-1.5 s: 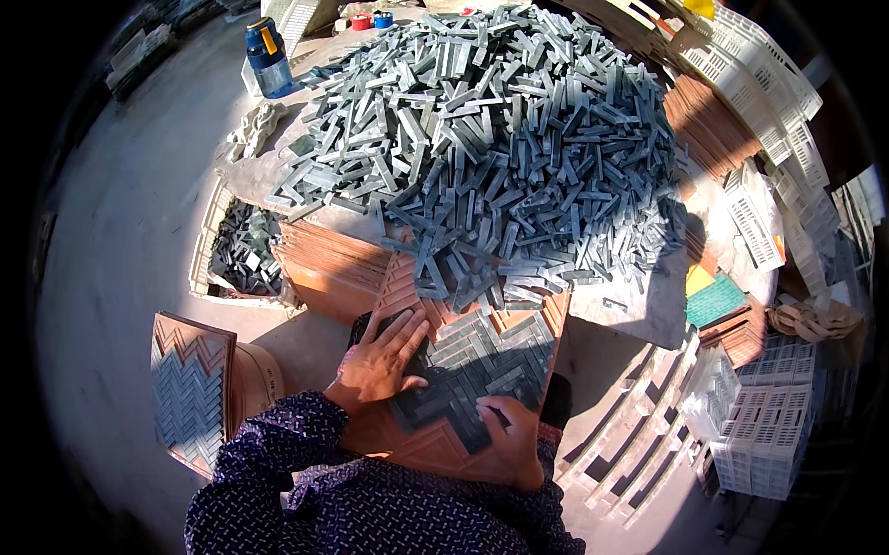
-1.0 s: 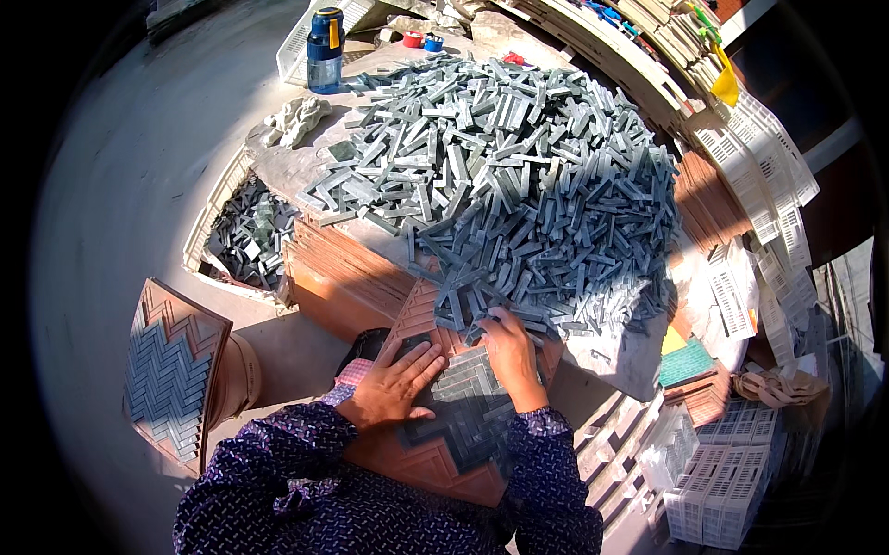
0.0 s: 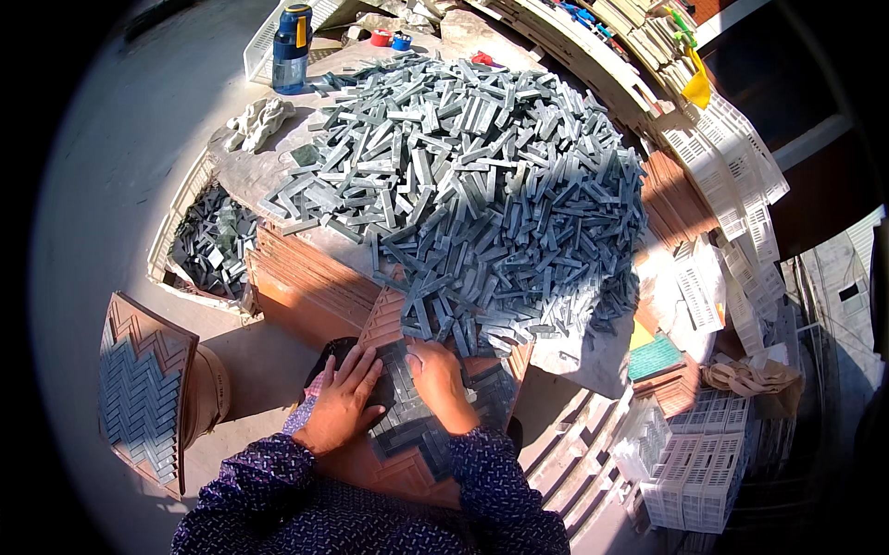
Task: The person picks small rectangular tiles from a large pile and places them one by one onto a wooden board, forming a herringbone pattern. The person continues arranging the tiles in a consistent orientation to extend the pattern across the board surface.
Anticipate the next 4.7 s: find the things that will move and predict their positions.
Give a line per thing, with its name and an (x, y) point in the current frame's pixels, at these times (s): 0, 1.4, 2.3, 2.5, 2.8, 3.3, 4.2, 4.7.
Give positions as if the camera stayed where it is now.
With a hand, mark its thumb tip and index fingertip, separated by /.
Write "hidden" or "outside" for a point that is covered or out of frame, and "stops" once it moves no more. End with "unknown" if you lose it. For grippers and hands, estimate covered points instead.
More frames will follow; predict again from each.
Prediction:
small grey rectangular tile: hidden hidden (457, 342) (455, 343) (427, 335) (414, 347) (423, 342) hidden
left hand: (377, 412)/(379, 364) (406, 305)/(414, 277) (421, 302)/(420, 292) (381, 334)/(390, 316) (378, 336)/(385, 311) (388, 365)/(395, 351) (421, 407)/(422, 365) (409, 403)/(411, 371)
right hand: (409, 356)/(410, 348) (411, 306)/(426, 275) (467, 345)/(470, 327) (456, 353)/(461, 342) (426, 343)/(432, 331) (418, 346)/(420, 339) (422, 331)/(416, 308) (394, 325)/(390, 309)

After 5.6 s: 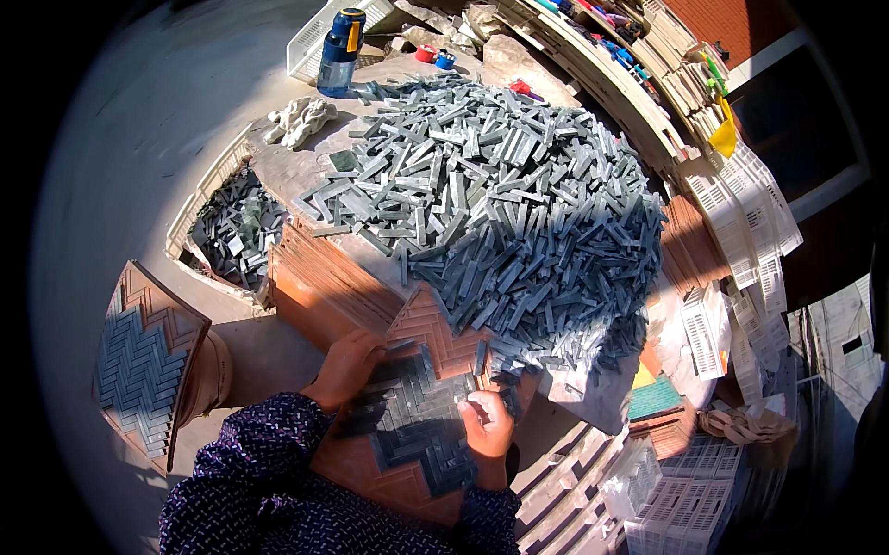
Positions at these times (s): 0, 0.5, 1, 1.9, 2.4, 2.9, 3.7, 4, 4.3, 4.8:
small grey rectangular tile: hidden hidden hidden hidden hidden hidden hidden hidden (468, 325) (469, 372)
left hand: (380, 354)/(382, 346) (378, 354)/(378, 348) (392, 353)/(393, 348) (347, 379)/(349, 372) (380, 352)/(384, 342) (386, 348)/(398, 338) (407, 402)/(410, 344) (411, 399)/(413, 343) (411, 399)/(414, 347) (408, 388)/(415, 343)
right hand: (460, 403)/(469, 397) (460, 412)/(467, 406) (450, 413)/(458, 406) (429, 348)/(427, 335) (419, 336)/(422, 328) (444, 357)/(446, 352) (447, 445)/(451, 437) (456, 347)/(464, 336) (448, 330)/(472, 313) (463, 391)/(458, 373)

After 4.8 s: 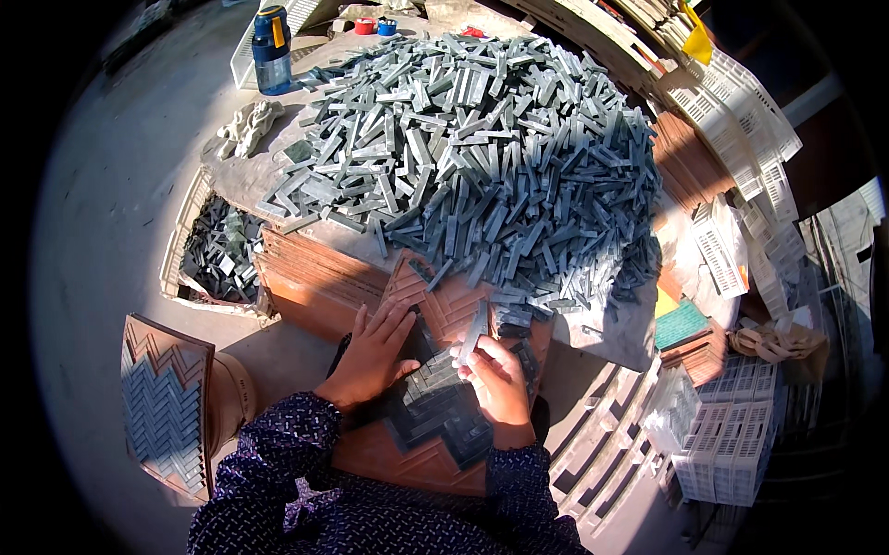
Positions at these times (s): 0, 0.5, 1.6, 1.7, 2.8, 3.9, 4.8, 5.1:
small grey rectangular tile: (472, 334) (422, 381) hidden hidden hidden hidden hidden hidden
small grey rectangular tile: hidden hidden (452, 274) (452, 273) (439, 313) hidden hidden hidden
small grey rectangular tile: hidden hidden hidden hidden hidden (449, 272) (421, 286) (417, 288)
left hand: (415, 363)/(411, 315) (428, 389)/(431, 393) (258, 320)/(272, 313) (261, 328)/(275, 321) (321, 344)/(329, 341) (400, 312)/(400, 306) stops
right hand: (469, 356)/(461, 337) (434, 398)/(437, 388) (438, 281)/(457, 267) (438, 280)/(458, 264) (438, 309)/(441, 300) (444, 272)/(454, 268) (444, 267)/(442, 270) (441, 276)/(438, 274)

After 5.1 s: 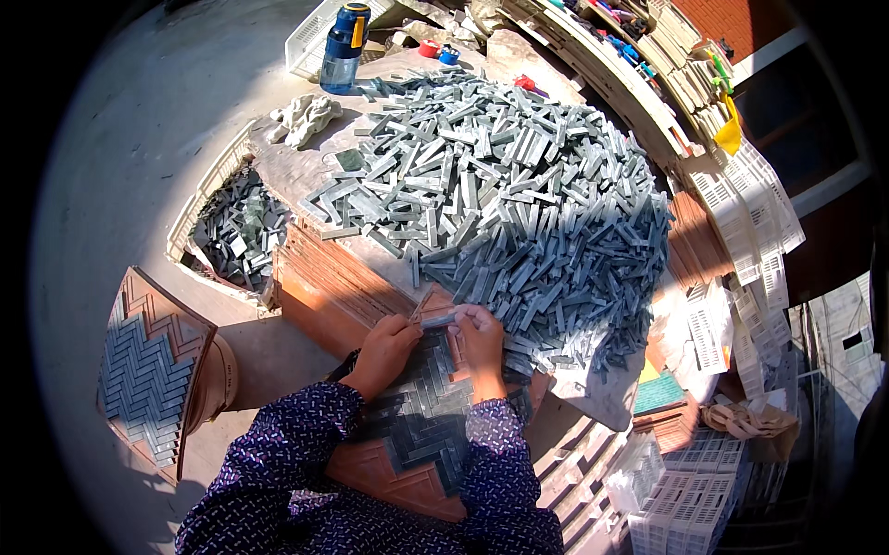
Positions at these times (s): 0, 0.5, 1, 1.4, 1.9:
small grey rectangular tile: hidden hidden (494, 313) (468, 336) (457, 346)
right hand: (459, 313)/(455, 310) (455, 315)/(454, 311) (476, 309)/(497, 308) (463, 344)/(468, 334) (450, 347)/(456, 339)

